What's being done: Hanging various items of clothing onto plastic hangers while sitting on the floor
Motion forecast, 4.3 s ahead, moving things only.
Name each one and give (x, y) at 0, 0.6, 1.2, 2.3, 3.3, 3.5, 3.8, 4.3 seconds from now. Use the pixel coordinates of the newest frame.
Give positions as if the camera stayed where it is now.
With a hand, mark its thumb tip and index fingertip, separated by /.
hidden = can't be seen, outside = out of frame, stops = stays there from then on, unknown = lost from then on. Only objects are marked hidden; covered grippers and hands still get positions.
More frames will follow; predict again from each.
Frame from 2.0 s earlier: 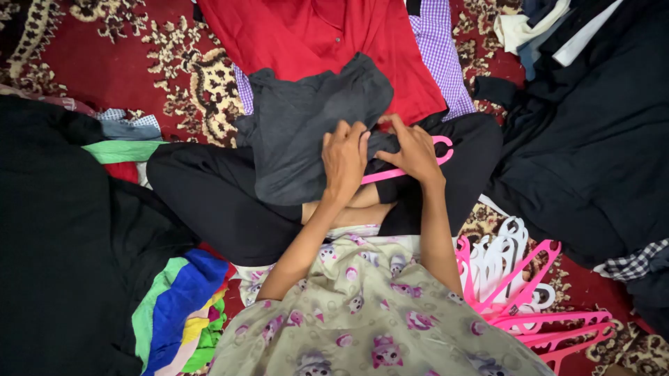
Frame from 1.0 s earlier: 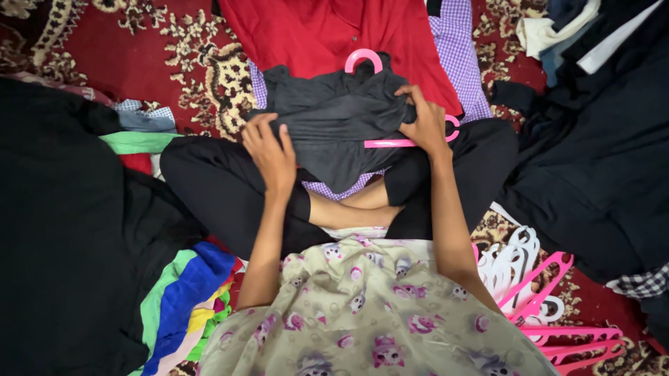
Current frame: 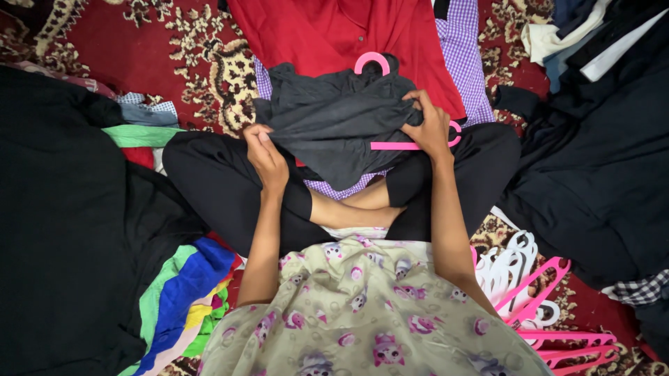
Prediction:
dark gray long-sleeve shirt: (334, 120) (331, 122) (330, 123) (341, 124) (346, 126) stops
pink plastic hanger: (371, 115) (370, 117) (370, 117) (360, 122) (364, 114) stops
left hand: (259, 134)/(267, 136) (237, 137)/(244, 132) (237, 143)/(247, 140) (293, 124)/(291, 128) (335, 151)/(329, 154) (333, 148)/(330, 145) (267, 122)/(267, 115) (243, 126)/(239, 121)

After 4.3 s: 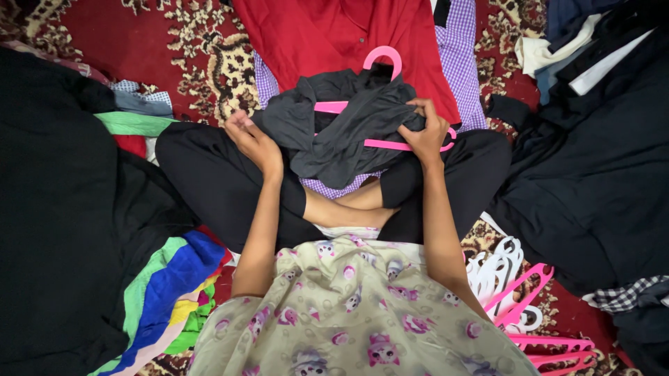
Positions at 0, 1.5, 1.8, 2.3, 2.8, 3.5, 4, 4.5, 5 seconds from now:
dark gray long-sleeve shirt: (351, 125) (351, 120) (367, 113) (372, 115) (371, 124) (378, 124) (370, 129) (369, 132) (367, 136)
pink plastic hanger: (368, 111) (343, 103) (337, 86) (335, 76) (349, 94) (346, 90) (349, 99) (353, 105) (339, 88)
left hand: (244, 119)/(241, 114) (286, 114)/(283, 105) (276, 105)/(270, 96) (278, 103)/(271, 93) (287, 112)/(284, 101) (284, 109)/(282, 99) (286, 114)/(284, 104) (290, 117)/(289, 105) (278, 108)/(274, 98)
right hand: (395, 122)/(408, 103) (443, 108)/(443, 103) (480, 108)/(479, 103) (469, 114)/(456, 91) (437, 102)/(432, 121) (487, 114)/(467, 103) (474, 106)/(467, 112) (415, 106)/(416, 106) (463, 115)/(460, 110)

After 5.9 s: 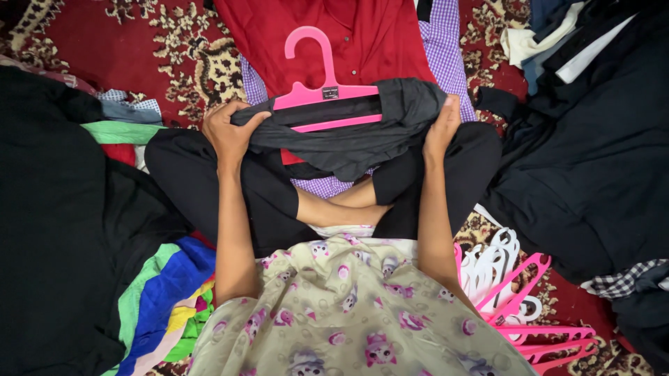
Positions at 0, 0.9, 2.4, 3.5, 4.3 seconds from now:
dark gray long-sleeve shirt: (353, 141) (345, 138) (353, 138) (340, 134) (327, 126)
pink plastic hanger: (330, 93) (345, 102) (340, 99) (335, 87) (347, 75)
left hand: (269, 113)/(250, 111) (279, 117)/(267, 115) (277, 113)/(261, 114) (267, 106)/(256, 110) (229, 101)/(226, 77)
right hand: (453, 97)/(439, 101) (383, 103)/(400, 113) (472, 76)/(462, 79) (390, 67)/(389, 65) (380, 73)/(383, 74)

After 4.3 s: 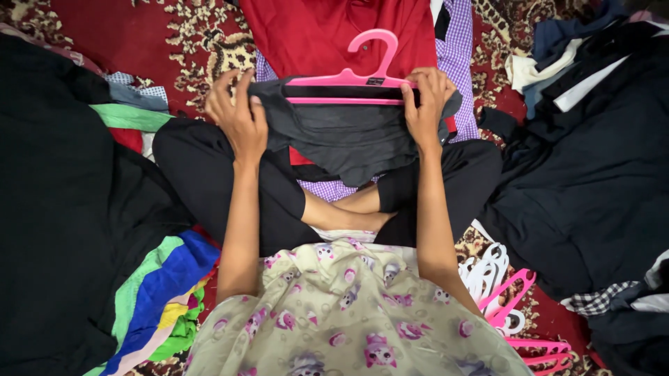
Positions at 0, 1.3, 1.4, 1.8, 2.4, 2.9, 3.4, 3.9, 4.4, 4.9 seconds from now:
dark gray long-sleeve shirt: (347, 129) (332, 91) (327, 92) (317, 92) (322, 85) (373, 106) (369, 62) outside outside outside
pink plastic hanger: (372, 81) (266, 26) (265, 27) (270, 27) (280, 20) (347, 87) (362, 55) outside outside outside
left hand: (252, 95)/(252, 71) (237, 88)/(236, 85) (239, 88)/(235, 85) (242, 89)/(240, 86) (243, 87)/(240, 85) (274, 103)/(266, 102) (267, 31)/(251, 23) outside outside outside
right hand: (404, 83)/(405, 84) (398, 111)/(402, 109) (393, 111)/(397, 110) (350, 170)/(362, 111) (397, 143)/(398, 121) (442, 100)/(451, 89) (453, 38)/(471, 23) outside outside outside

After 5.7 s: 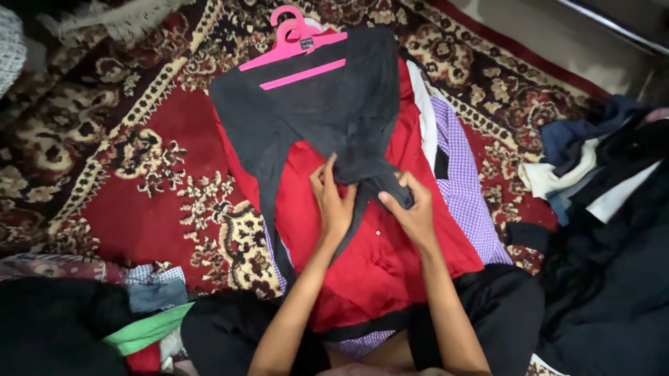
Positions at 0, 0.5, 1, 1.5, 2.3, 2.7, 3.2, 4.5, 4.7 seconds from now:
dark gray long-sleeve shirt: (324, 110) (335, 152) (339, 160) (320, 151) (323, 156) (334, 169) (336, 171) (348, 191) (347, 188)
left hand: (353, 184)/(332, 155) (311, 216)/(297, 203) (366, 284)/(359, 252) (288, 242)/(286, 228) (307, 242)/(297, 226) (375, 265)/(380, 258) (374, 264)/(375, 259) (318, 275)/(300, 258) (310, 277)/(292, 259)
right hand: (379, 192)/(399, 193) (417, 222)/(428, 224) (354, 264)/(350, 249) (366, 253)/(363, 236) (450, 227)/(460, 204) (388, 261)/(387, 234) (387, 243)/(390, 240) (416, 251)/(427, 244) (414, 244)/(420, 245)

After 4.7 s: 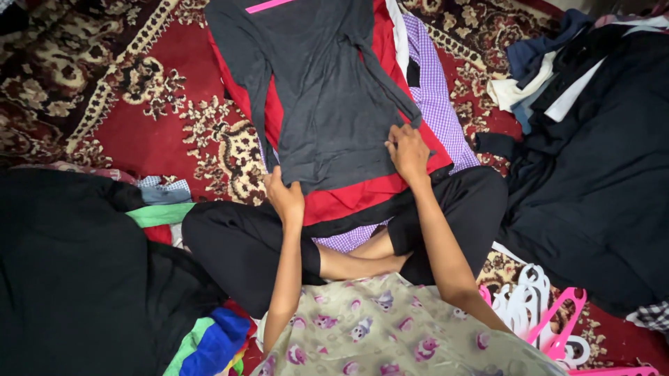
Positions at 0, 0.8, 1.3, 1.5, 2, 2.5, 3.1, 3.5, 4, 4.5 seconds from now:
left hand: (295, 184)/(278, 166) (291, 201)/(295, 189) (284, 171)/(281, 174) (275, 180)/(264, 180) (286, 186)/(277, 177) (258, 165)/(255, 160) (346, 182)/(340, 176) (318, 179)/(310, 163) (291, 177)/(287, 164) (307, 201)/(302, 190)
right hand: (387, 144)/(392, 143) (435, 132)/(442, 135) (440, 133)/(442, 127) (440, 139)/(442, 134) (443, 147)/(441, 134) (453, 125)/(468, 103) (388, 157)/(383, 151) (400, 149)/(401, 145) (432, 134)/(429, 130) (415, 150)/(418, 139)

